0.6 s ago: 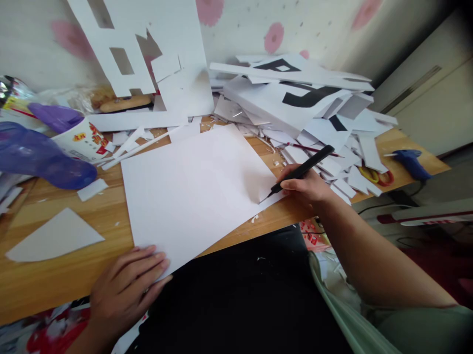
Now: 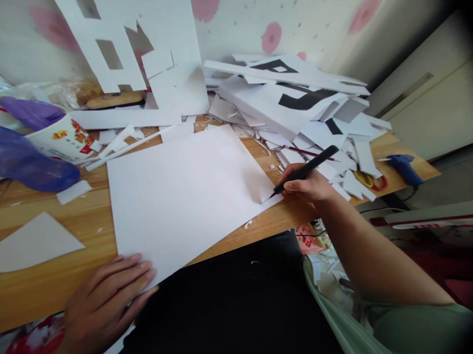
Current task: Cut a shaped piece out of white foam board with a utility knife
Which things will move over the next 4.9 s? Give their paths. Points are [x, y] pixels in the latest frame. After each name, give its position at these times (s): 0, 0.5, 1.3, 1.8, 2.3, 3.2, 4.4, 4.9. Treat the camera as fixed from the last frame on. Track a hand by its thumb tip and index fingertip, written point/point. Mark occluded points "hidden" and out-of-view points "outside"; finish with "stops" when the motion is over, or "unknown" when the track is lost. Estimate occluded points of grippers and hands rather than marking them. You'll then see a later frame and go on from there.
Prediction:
white rectangular foam board: [186, 196] [186, 196] [186, 196] [186, 196] [191, 196] [189, 197] [196, 183] [195, 179]
black utility knife: [304, 171] [314, 167] [321, 163] [323, 163] [385, 162] [321, 193] hidden [237, 203]
right hand: [283, 187]/[281, 184] [293, 181]/[292, 179] [300, 175]/[297, 174] [300, 176]/[299, 173] [350, 173]/[344, 168] [303, 189]/[303, 196] unknown

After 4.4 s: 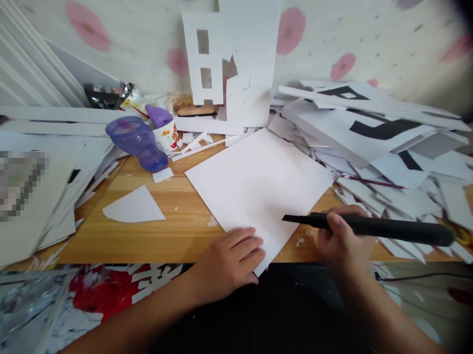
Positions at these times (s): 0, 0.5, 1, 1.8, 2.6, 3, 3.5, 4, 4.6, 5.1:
black utility knife: hidden [305, 215] [299, 217] [295, 228] [292, 236] [296, 241] [306, 249] [317, 261] [340, 285] [366, 311]
left hand: [262, 283]/[264, 253] [227, 256]/[249, 228] [229, 256]/[248, 227] [229, 257]/[248, 226] [231, 260]/[246, 228] [231, 261]/[247, 228] unknown

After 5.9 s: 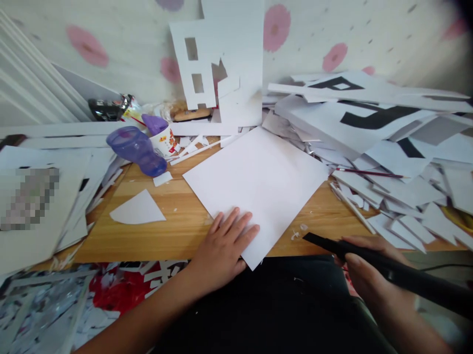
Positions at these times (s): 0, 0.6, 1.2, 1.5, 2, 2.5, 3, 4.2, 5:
white rectangular foam board: [256, 183] [244, 204] [232, 201] [231, 196] stops
black utility knife: [395, 274] [428, 258] [380, 221] [379, 264] [360, 270] [348, 268] [349, 271] [342, 273] [340, 285]
left hand: [248, 257]/[258, 229] [207, 268]/[234, 270] [173, 245]/[174, 228] [176, 232]/[176, 221] [266, 266]/[275, 232] [264, 245]/[281, 230] stops

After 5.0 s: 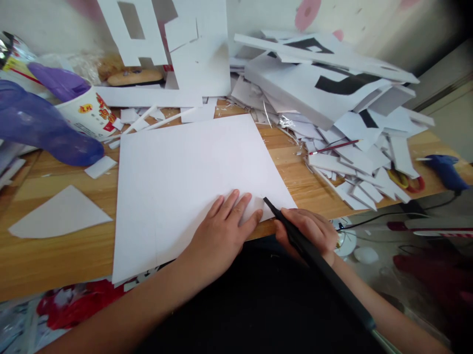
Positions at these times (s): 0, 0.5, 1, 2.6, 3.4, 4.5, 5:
white rectangular foam board: [197, 184] [197, 184] [197, 184] [204, 181] [229, 170] [227, 162] [227, 162]
black utility knife: [318, 261] [326, 280] [333, 291] [349, 214] [319, 233] [297, 234] [294, 266]
left hand: [240, 231]/[259, 213] [238, 231]/[260, 212] [235, 233]/[258, 214] [116, 238]/[108, 221] [156, 144]/[160, 133] [221, 181]/[225, 159] unknown
right hand: [280, 222]/[278, 212] [285, 232]/[286, 223] [289, 242]/[290, 232] [302, 200]/[300, 184] [281, 245]/[267, 223] [248, 221]/[242, 215] [248, 233]/[235, 225]

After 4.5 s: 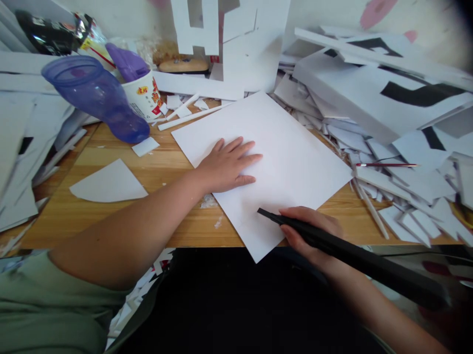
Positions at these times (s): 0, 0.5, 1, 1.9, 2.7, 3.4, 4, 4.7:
black utility knife: [347, 253] [344, 288] [369, 318] [363, 265] [337, 259] [339, 277] [396, 316] [326, 173]
right hand: [284, 226]/[280, 218] [284, 238]/[274, 228] [303, 265]/[299, 251] [291, 227]/[289, 214] [275, 222]/[271, 212] [278, 234]/[276, 222] [330, 276]/[326, 263] [294, 177]/[288, 181]

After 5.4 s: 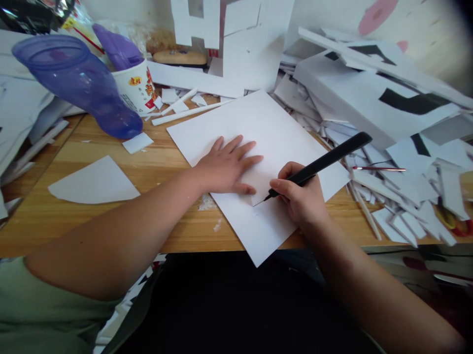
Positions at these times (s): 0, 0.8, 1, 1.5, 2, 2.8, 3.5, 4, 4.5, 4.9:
black utility knife: [318, 166] [307, 164] [305, 163] [305, 161] [302, 161] [307, 155] [313, 154] [368, 157] [359, 223] [350, 227]
left hand: [255, 191]/[261, 158] [250, 204]/[262, 162] unknown
right hand: [268, 181]/[280, 186] [265, 185]/[278, 184] [266, 184]/[278, 184] [269, 182]/[278, 181] [266, 182]/[278, 182] [270, 177]/[283, 178] [275, 170]/[289, 174] [330, 162]/[324, 171] [297, 205]/[303, 199] [290, 208]/[296, 200]

